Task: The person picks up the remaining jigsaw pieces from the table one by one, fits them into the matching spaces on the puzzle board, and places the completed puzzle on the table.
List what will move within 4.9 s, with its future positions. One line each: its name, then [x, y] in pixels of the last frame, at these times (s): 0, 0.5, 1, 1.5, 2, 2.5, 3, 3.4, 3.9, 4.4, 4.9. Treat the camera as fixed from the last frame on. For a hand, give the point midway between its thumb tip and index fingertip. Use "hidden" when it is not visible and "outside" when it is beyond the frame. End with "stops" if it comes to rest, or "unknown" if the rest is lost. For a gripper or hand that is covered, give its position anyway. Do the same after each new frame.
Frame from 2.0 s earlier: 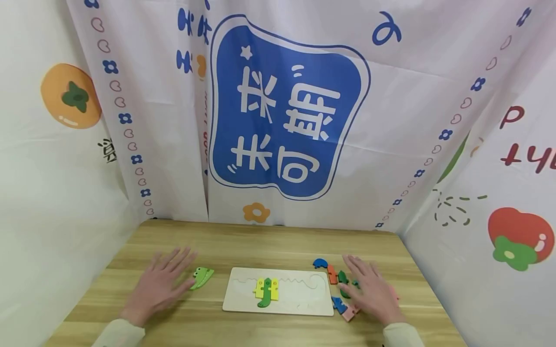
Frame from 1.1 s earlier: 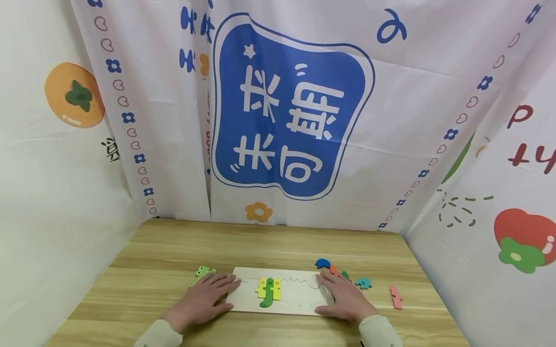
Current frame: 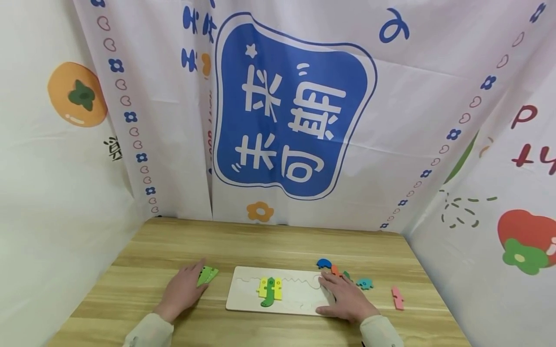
green crocodile head puzzle piece: [207, 276] [215, 274] [225, 272] [243, 280] [250, 286] stops
left hand: [200, 272] [206, 271] [217, 268] [234, 277] [242, 282] [242, 282] [242, 281] [244, 281] [234, 283] stops

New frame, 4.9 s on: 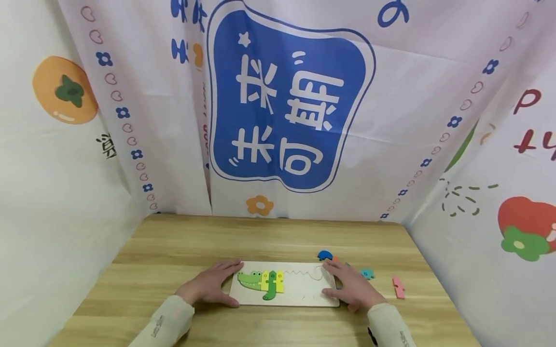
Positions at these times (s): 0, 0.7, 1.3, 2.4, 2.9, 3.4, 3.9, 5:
right hand: [314, 276] [328, 265] [326, 266] [321, 255] [322, 256] [326, 246] stops

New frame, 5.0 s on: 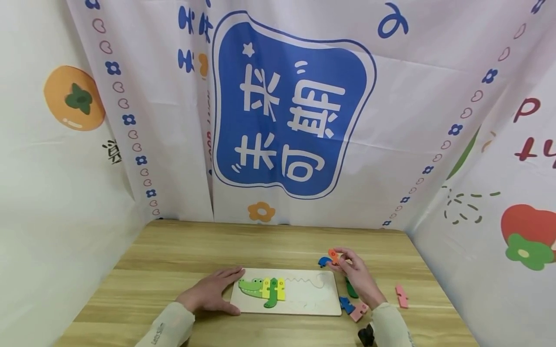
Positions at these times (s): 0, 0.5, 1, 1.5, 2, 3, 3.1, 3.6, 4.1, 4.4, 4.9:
orange puzzle piece: [334, 257] [336, 255] [333, 257] [321, 264] [299, 280] [289, 286] stops
right hand: [328, 253] [329, 254] [324, 252] [311, 261] [290, 276] [278, 284] [278, 285] [277, 286] [277, 286] [283, 283] [311, 284]

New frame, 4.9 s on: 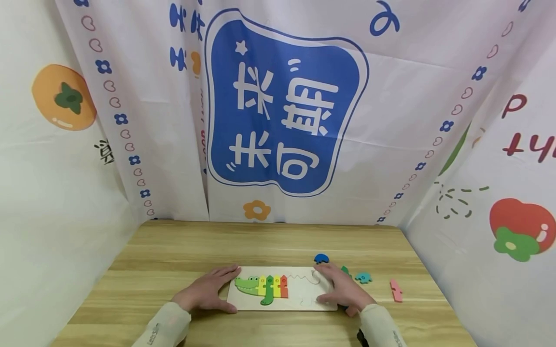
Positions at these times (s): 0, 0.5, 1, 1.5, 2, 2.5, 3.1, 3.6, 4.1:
right hand: [306, 281] [312, 286] [313, 286] [328, 280] [336, 288] [352, 277] [352, 283] [351, 283] [341, 298]

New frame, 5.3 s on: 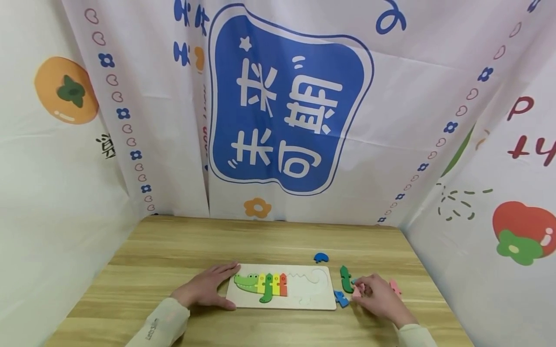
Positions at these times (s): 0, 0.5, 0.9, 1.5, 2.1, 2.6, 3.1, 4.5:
light pink puzzle piece: [357, 293] [354, 293] [343, 284] [330, 269] [332, 261] [331, 257] [324, 259] [292, 283]
right hand: [345, 292] [342, 293] [338, 285] [325, 272] [322, 259] [321, 253] [313, 253] [281, 280]

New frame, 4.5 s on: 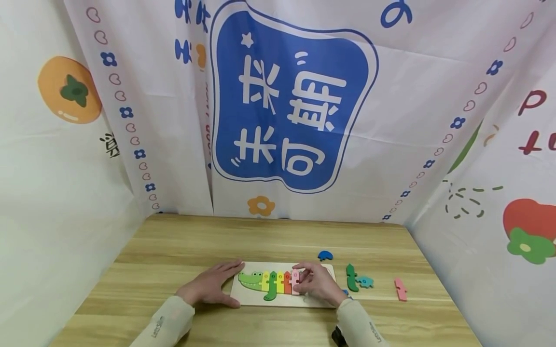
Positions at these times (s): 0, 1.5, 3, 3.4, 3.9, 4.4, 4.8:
darker pink puzzle piece: [400, 289] [400, 289] [400, 289] [400, 288] [399, 287] [391, 280] [378, 274]
right hand: [285, 279] [287, 279] [322, 277] [377, 273] [386, 285] [376, 281] [366, 268]

